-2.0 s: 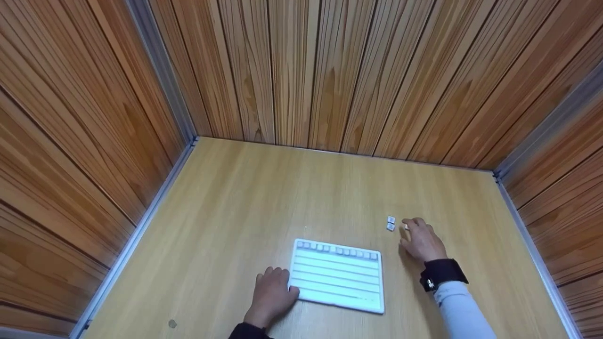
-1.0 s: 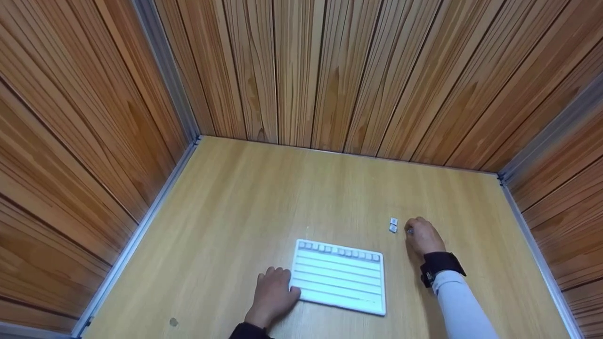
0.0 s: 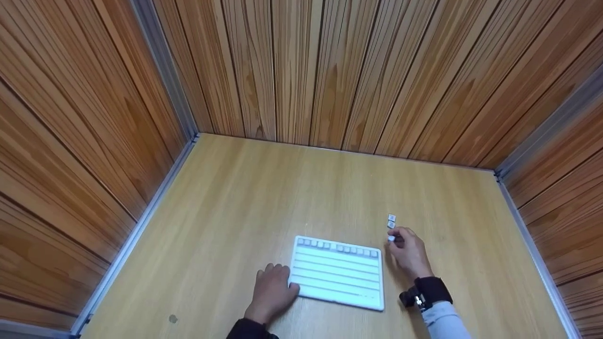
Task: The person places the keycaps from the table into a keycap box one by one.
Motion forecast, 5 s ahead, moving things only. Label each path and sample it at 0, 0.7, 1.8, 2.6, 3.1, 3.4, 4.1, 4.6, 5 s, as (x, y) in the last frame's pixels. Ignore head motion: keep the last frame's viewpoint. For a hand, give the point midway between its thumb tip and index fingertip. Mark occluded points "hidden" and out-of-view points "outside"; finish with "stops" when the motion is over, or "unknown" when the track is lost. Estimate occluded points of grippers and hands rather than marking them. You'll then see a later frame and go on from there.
small white keycap: (391, 238) (365, 250) (316, 252) (301, 248) stops
right hand: (394, 239) (365, 251) (318, 254) (304, 250) (305, 249) (302, 248) (318, 240) (343, 233) (368, 225)

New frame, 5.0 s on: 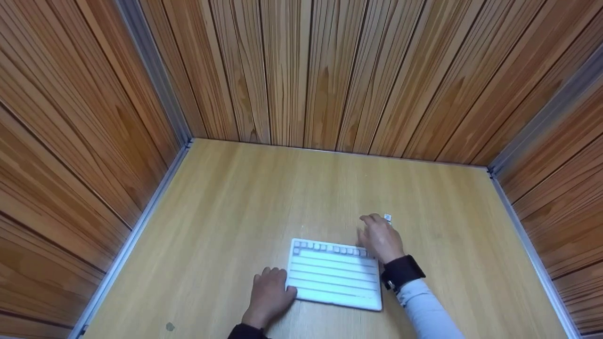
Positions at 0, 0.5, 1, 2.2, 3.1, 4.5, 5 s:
small white keycap: (386, 225) (386, 225) (387, 225) (381, 228) (351, 231) (304, 251) (302, 251)
right hand: (364, 226) (386, 225) (389, 225) (383, 228) (352, 233) (307, 252) (306, 253)

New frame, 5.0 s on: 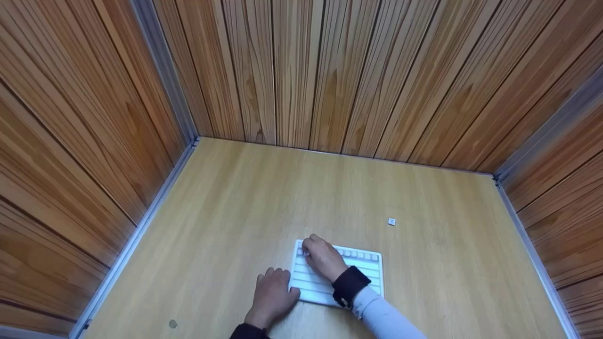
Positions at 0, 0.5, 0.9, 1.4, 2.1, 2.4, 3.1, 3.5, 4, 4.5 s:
small white keycap: (392, 221) (392, 221) (392, 221) (392, 221) (390, 221) (389, 221) (392, 223) (394, 224) (383, 226) (357, 234)
right hand: (310, 254) (310, 253) (324, 246) (350, 235) (388, 225) (390, 222) (393, 225) (396, 224) (385, 226) (359, 237)

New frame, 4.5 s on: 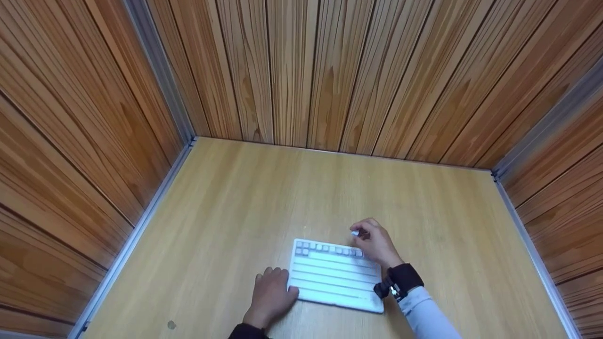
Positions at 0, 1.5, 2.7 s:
small white keycap: (355, 233) (311, 252) (312, 253)
right hand: (357, 235) (315, 254) (331, 253)

